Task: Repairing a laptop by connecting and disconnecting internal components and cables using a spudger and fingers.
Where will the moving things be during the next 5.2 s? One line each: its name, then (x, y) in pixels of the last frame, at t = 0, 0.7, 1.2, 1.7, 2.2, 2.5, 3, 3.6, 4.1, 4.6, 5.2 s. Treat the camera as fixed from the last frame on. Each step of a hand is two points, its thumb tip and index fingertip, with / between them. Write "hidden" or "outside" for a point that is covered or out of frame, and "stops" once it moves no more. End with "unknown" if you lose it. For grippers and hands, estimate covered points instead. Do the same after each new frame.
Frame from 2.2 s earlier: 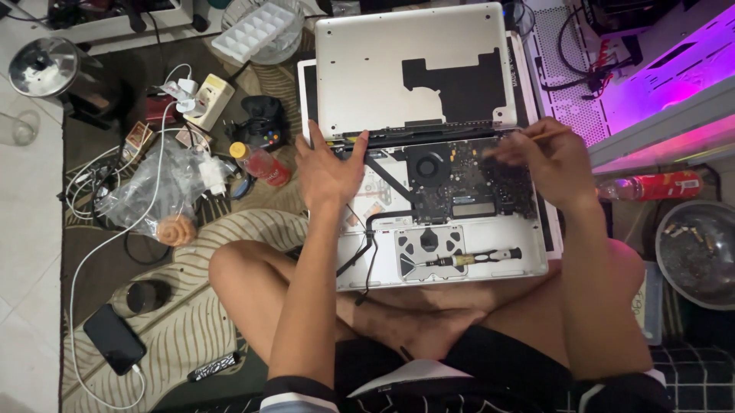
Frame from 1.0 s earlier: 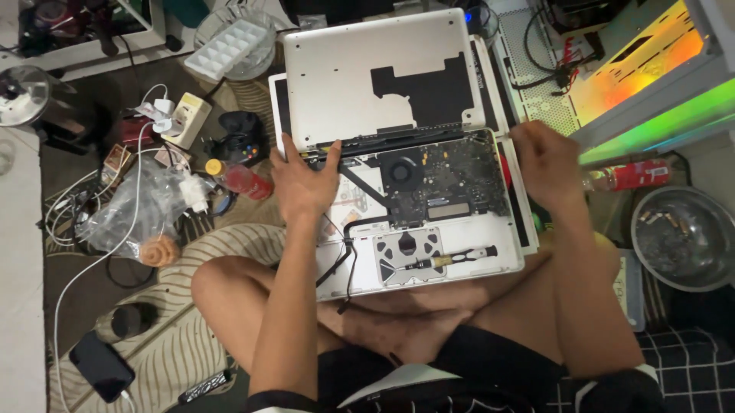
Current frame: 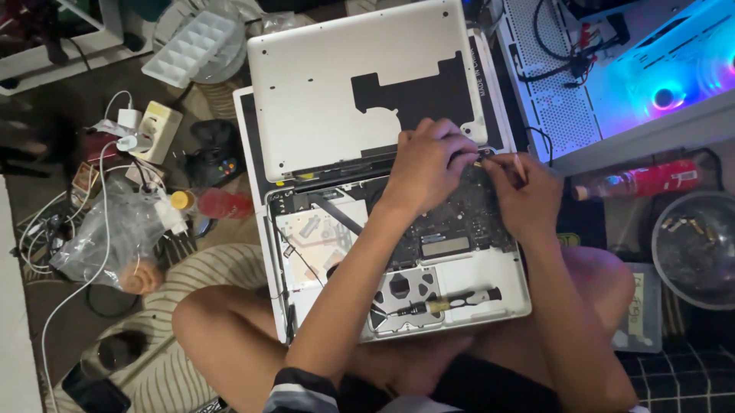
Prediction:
left hand: (471, 161)/(471, 160) (465, 159)/(472, 155) (471, 162)/(469, 162) (458, 177)/(466, 168) (465, 169)/(469, 166) (463, 164)/(464, 164) (455, 173)/(457, 171) (465, 176)/(464, 169) (457, 173)/(463, 169) (457, 175)/(461, 172) (466, 169)/(463, 167)

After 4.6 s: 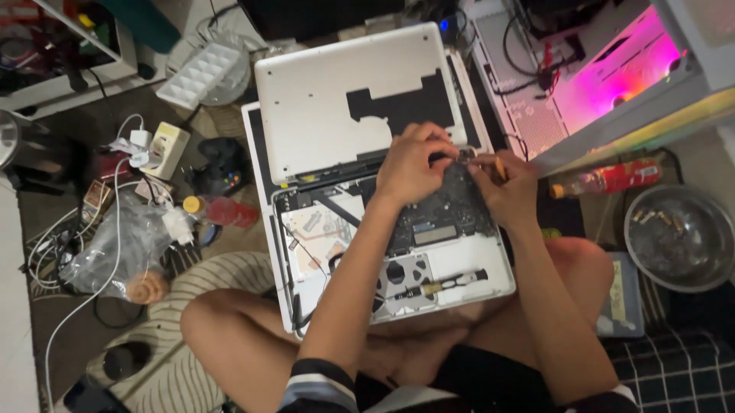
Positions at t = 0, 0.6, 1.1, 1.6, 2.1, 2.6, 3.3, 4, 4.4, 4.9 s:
orange brush-like spudger tool: (500, 168) (495, 166) (498, 162) (497, 165) (501, 165) (496, 168) (495, 168) (492, 175) (482, 175) (488, 174)
left hand: (449, 164)/(452, 162) (456, 158)/(454, 158) (455, 158)/(456, 158) (456, 157)/(454, 160) (456, 160)/(455, 159) (454, 159)/(458, 159) (453, 158)/(457, 162) (447, 172)/(455, 166) (446, 170)/(456, 168) (449, 172)/(468, 155)

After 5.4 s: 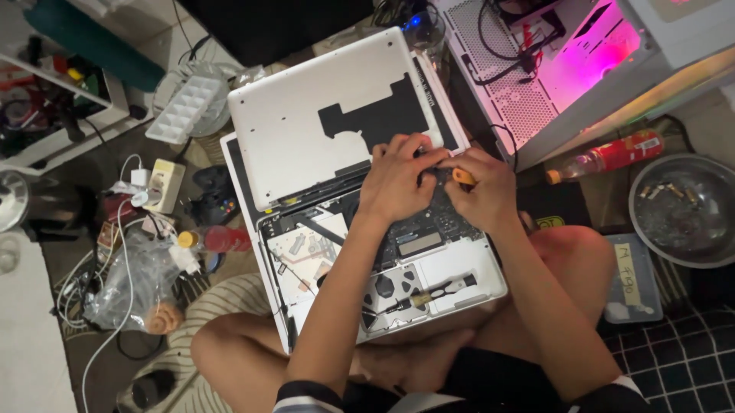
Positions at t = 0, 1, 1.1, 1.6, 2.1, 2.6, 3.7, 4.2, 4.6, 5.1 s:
left hand: (427, 179)/(444, 162) (421, 179)/(435, 160) (423, 179)/(433, 161) (422, 177)/(429, 168) (421, 175)/(429, 168) (424, 176)/(431, 166) (423, 176)/(427, 168) (432, 168)/(431, 164) (428, 165)/(429, 166) (425, 166)/(423, 172)

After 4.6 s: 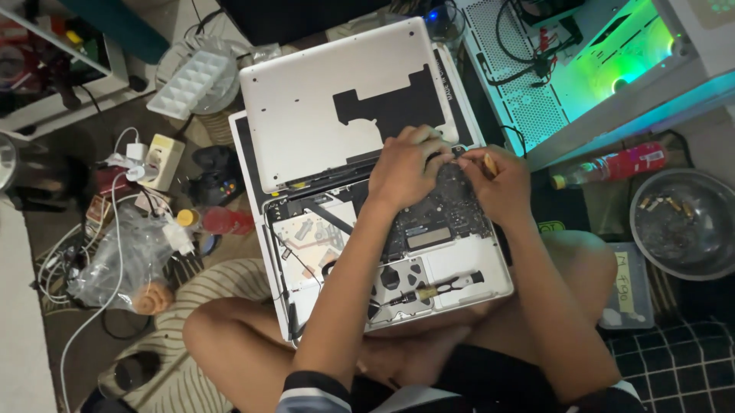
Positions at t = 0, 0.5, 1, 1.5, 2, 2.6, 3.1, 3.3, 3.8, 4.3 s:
orange brush-like spudger tool: (490, 165) (486, 165) (490, 165) (495, 156) (494, 156) (492, 163) (488, 171) (484, 172) (485, 175) (466, 177)
left hand: (446, 158)/(446, 158) (443, 158)/(440, 164) (441, 163)/(442, 164) (449, 160)/(448, 156) (449, 157)/(447, 157) (447, 157)/(447, 158) (447, 159)/(448, 159) (445, 162)/(448, 162) (440, 173)/(446, 170) (439, 180)/(442, 174)
right hand: (461, 165)/(463, 160) (461, 161)/(463, 159) (464, 162)/(465, 159) (467, 164)/(469, 157) (465, 168)/(468, 163) (464, 170)/(463, 166) (463, 165)/(463, 164) (465, 163)/(464, 162) (472, 173)/(465, 172) (457, 182)/(464, 180)

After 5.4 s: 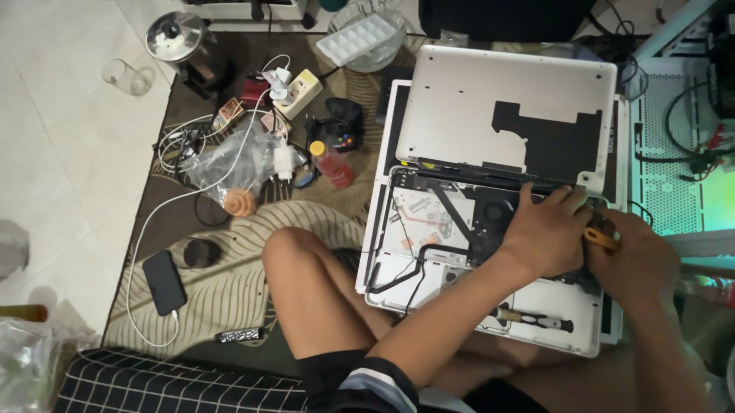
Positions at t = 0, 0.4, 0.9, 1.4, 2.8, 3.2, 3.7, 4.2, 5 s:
orange brush-like spudger tool: (599, 239) (588, 234) (585, 228) (584, 229) (596, 231) (604, 241) (607, 333) (604, 351) (605, 344)
left hand: (578, 239)/(582, 215) (516, 250)/(531, 217) (394, 285)/(389, 273) (393, 295)/(392, 278) (291, 248)/(288, 241) (406, 262)/(406, 246) (377, 296)/(380, 283) (355, 272)/(356, 254) (322, 267)/(327, 244)
right hand: (598, 242)/(607, 214) (584, 232)/(597, 220) (581, 233)/(594, 214) (588, 235)/(599, 219) (589, 228)/(602, 210) (601, 237)/(619, 216) (597, 317)/(609, 309) (591, 336)/(605, 331) (588, 336)/(602, 339)

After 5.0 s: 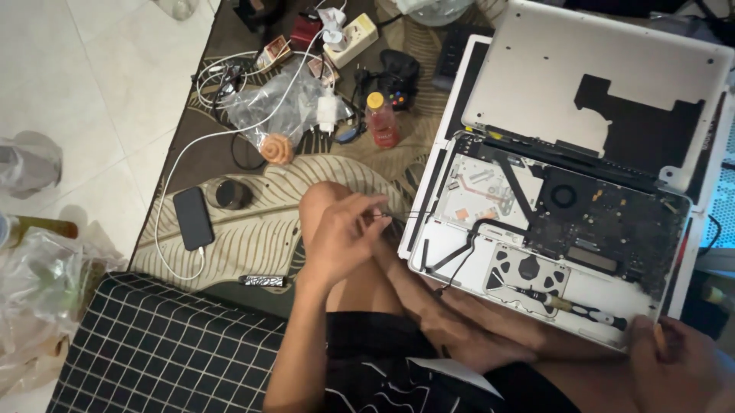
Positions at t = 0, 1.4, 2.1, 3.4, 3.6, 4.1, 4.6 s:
orange brush-like spudger tool: (659, 340) (465, 368) (488, 286) (687, 341) (657, 342) (595, 283) (567, 271)
black and yellow precision screwdriver: (567, 306) (567, 306) (567, 306) (567, 306) (564, 304) (558, 310) (531, 335)
thin black wire: (408, 216) (410, 234) stops
left hand: (381, 226)/(389, 202) (416, 285)/(435, 274) (412, 292)/(422, 286) (570, 306)/(580, 287) (563, 300)/(567, 285) (557, 308)/(562, 301) (515, 324)/(515, 317)
right hand: (642, 330)/(656, 334) (454, 364)/(454, 345) (489, 290)/(486, 254) (684, 350)/(667, 320) (636, 336)/(641, 316) (603, 293)/(611, 286) (546, 351)/(558, 302)

